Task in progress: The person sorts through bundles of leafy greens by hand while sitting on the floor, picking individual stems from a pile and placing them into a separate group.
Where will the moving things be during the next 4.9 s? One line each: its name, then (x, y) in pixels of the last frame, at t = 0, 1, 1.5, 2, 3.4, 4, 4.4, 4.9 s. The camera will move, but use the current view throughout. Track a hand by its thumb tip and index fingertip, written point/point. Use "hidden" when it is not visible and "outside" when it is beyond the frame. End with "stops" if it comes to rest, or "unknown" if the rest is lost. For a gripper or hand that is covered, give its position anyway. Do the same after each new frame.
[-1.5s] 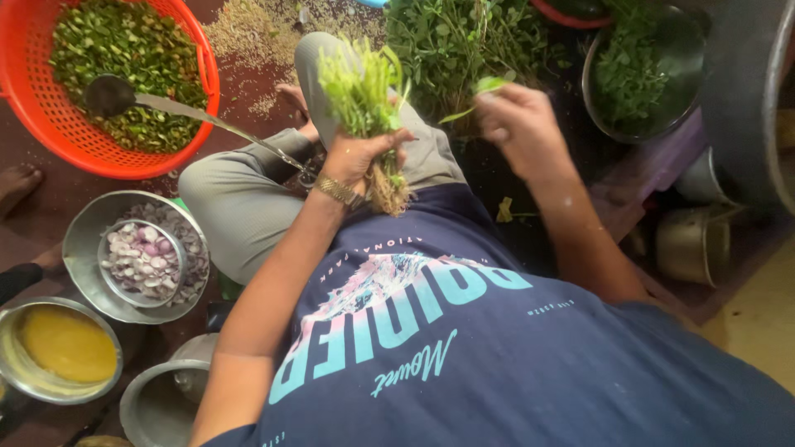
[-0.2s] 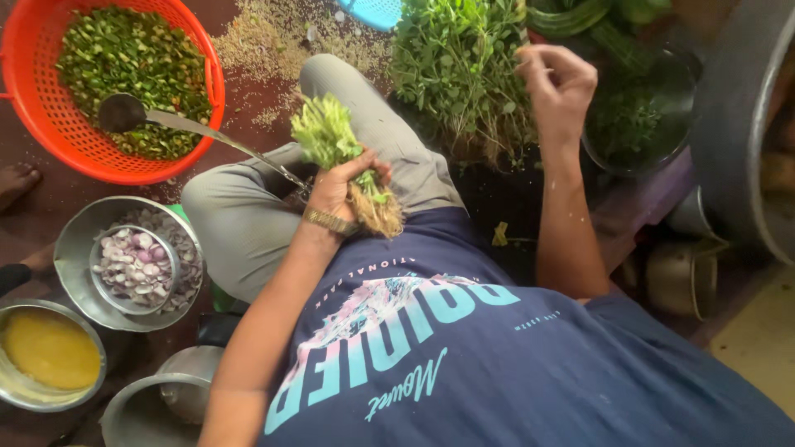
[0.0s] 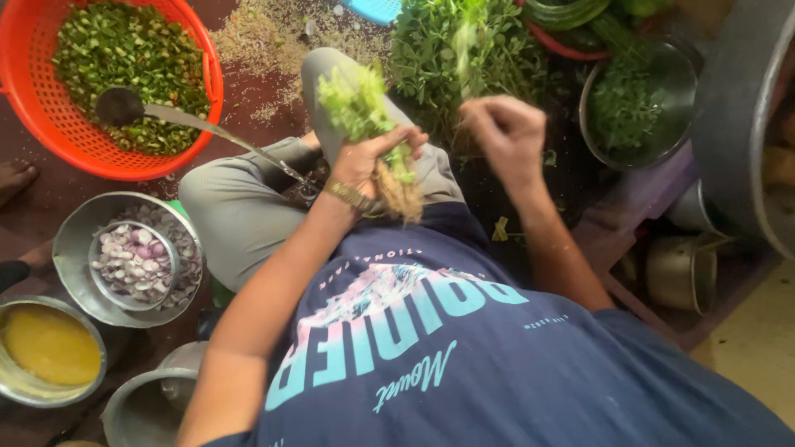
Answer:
bundle of green stems with roots: (370, 137) (357, 137) (355, 142) (368, 139) (401, 124) (378, 143) (349, 146) (331, 143)
leafy green sprigs: hidden hidden (529, 55) (542, 58) (445, 57) (538, 80) (667, 95) hidden
left hand: (402, 132)/(406, 129) (382, 136)/(388, 120) (380, 137)/(380, 126) (394, 136)/(395, 134) (426, 121)/(425, 117) (403, 164)/(400, 153) (369, 149)/(377, 134) (355, 136)/(355, 129)
right hand: (473, 108)/(469, 107) (557, 85)/(549, 71) (561, 77)/(565, 61) (559, 72)/(549, 73) (448, 171)/(446, 117) (517, 87)/(525, 69) (647, 75)/(646, 76) (451, 110)/(472, 107)

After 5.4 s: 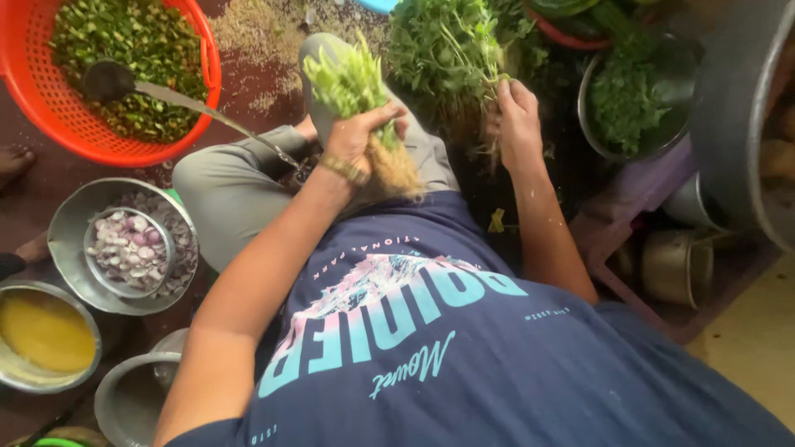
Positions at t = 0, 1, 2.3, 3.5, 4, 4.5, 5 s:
bundle of green stems with roots: (363, 114) (403, 106) (388, 110) (329, 144) (352, 130) (309, 137) (374, 119)
leafy green sprigs: (482, 56) (433, 49) (442, 34) (597, 20) hidden hidden hidden
leafy stem tops: hidden hidden hidden (396, 91) (441, 92) (509, 40) hidden
left hand: (394, 107)/(394, 105) (429, 102)/(429, 104) (425, 117)/(418, 109) (371, 166)/(357, 138) (384, 156)/(382, 135) (344, 150)/(348, 131) (406, 140)/(398, 114)
right hand: (502, 84)/(491, 92) (437, 127)/(427, 115) (431, 87)/(439, 83) (575, 9)/(571, 20) (414, 120)/(421, 132) (496, 52)/(492, 47) (411, 128)/(416, 128)

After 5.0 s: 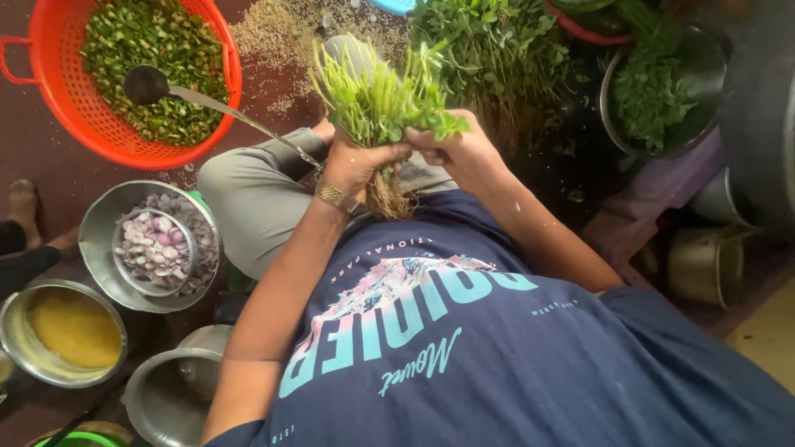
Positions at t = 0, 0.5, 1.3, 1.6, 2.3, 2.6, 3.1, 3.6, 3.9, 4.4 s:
bundle of green stems with roots: (376, 127) (338, 138) (344, 135) (365, 125) (372, 125) (360, 131) (352, 135) (353, 133) (351, 135) (370, 113)
leafy stem tops: (435, 114) (663, 71) hidden hidden hidden hidden hidden hidden hidden hidden
thin leafy stem: hidden hidden (452, 39) (405, 80) (427, 104) (556, 67) hidden hidden hidden hidden
small leafy sprig: hidden hidden hidden hidden hidden hidden (477, 11) (529, 91) (534, 42) (492, 75)
left hand: (408, 146)/(400, 120) (364, 142)/(364, 119) (366, 125)/(364, 120) (395, 114)/(393, 104) (402, 137)/(394, 116) (392, 136)/(387, 124) (378, 130)/(380, 124) (379, 122)/(377, 117) (377, 131)/(375, 122) (394, 112)/(402, 104)
right hand: (413, 134)/(417, 134) (642, 62)/(627, 62) (461, 72)/(461, 68) (408, 122)/(410, 118) (416, 120)/(411, 118) (536, 87)/(547, 67) (473, 45)/(471, 28) (554, 90)/(555, 84) (565, 51)/(567, 41) (505, 64)/(506, 66)

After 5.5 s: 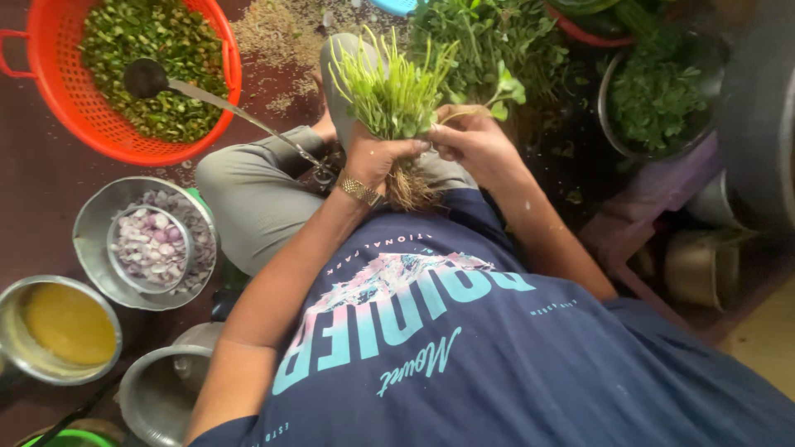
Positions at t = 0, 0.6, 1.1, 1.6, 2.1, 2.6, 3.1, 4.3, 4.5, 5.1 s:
bundle of green stems with roots: (395, 118) (366, 136) (353, 139) (350, 140) (349, 131) (381, 117) (341, 135) (361, 112) (359, 112) (372, 128)
leafy green sprigs: hidden hidden (510, 74) (511, 46) (545, 23) (431, 51) (557, 37) (386, 52) (383, 46) (441, 70)
left hand: (422, 146)/(417, 121) (387, 132)/(386, 126) (374, 129)/(371, 117) (371, 128)/(369, 116) (365, 113)/(365, 107) (407, 122)/(407, 107) (363, 125)/(369, 120) (394, 118)/(378, 95) (395, 120)/(380, 99) (401, 143)/(392, 114)
right hand: (432, 127)/(431, 127) (531, 104)/(541, 81) (505, 97)/(519, 97) (530, 68)/(525, 85) (576, 43)/(560, 73) (445, 97)/(432, 106) (582, 53)/(568, 71) (373, 158)/(406, 85) (384, 159)/(408, 90) (424, 109)/(431, 116)

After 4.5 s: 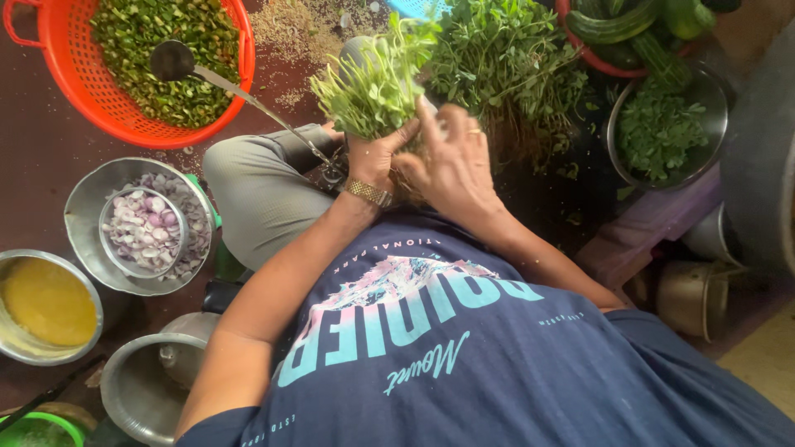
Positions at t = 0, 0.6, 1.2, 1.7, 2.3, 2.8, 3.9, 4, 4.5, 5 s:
bundle of green stems with roots: (379, 112) (391, 129) (360, 133) (387, 139) (359, 133) (347, 128) (357, 135) (359, 135) (355, 140) (365, 136)
leafy green sprigs: (410, 50) (463, 79) (658, 104) hidden hidden hidden hidden hidden hidden hidden
leafy stem tops: hidden hidden (446, 84) (466, 119) (670, 94) hidden hidden hidden hidden hidden
thin leafy stem: hidden hidden hidden hidden hidden hidden (545, 76) (557, 88) hidden hidden
leafy green sprigs: hidden hidden hidden hidden hidden hidden hidden hidden (504, 80) (561, 57)
left hand: (414, 124)/(401, 102) (418, 147)/(412, 117) (389, 155)/(380, 129) (414, 172)/(409, 130) (378, 142)/(378, 133) (374, 130)/(368, 123) (377, 129)/(377, 130) (379, 128)/(379, 130) (374, 132)/(376, 133) (386, 123)/(387, 121)
right hand: (400, 160)/(432, 95) (443, 116)/(449, 123) (637, 103)/(653, 92) (437, 143)/(433, 131) (657, 106)/(682, 87) (562, 79)/(563, 80) (580, 111)/(586, 101) (602, 112)/(603, 106) (480, 112)/(496, 107) (570, 82)/(572, 82)

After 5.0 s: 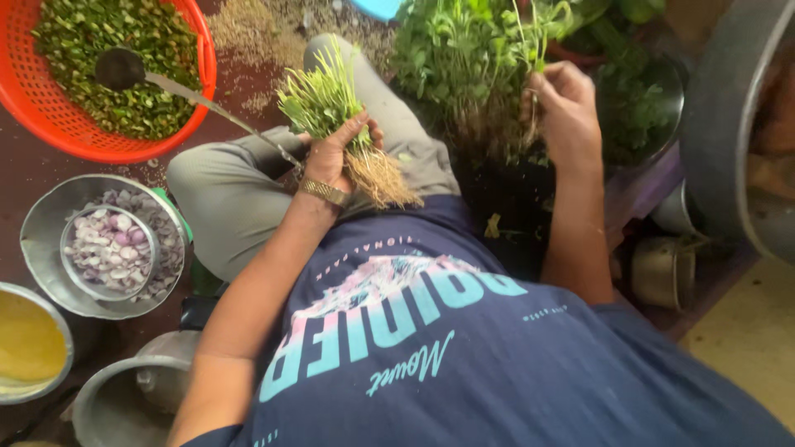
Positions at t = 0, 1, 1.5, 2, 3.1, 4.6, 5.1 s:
bundle of green stems with roots: (340, 133) (360, 116) (358, 119) (327, 135) (376, 118) (344, 133) (335, 123)
leafy green sprigs: (532, 43) (387, 62) (433, 85) (658, 71) hidden hidden hidden
small leafy sprig: hidden hidden hidden hidden hidden (530, 35) (561, 106)
left hand: (362, 118)/(363, 116) (387, 114)/(381, 101) (385, 135)/(386, 115) (352, 146)/(349, 131) (392, 118)/(402, 115) (367, 134)/(366, 127) (361, 125)/(359, 121)
right hand: (542, 68)/(544, 69) (400, 120)/(402, 125) (401, 111)/(397, 114) (584, 60)/(589, 59) (423, 116)/(423, 114) (515, 52)/(538, 43) (594, 88)/(600, 89)

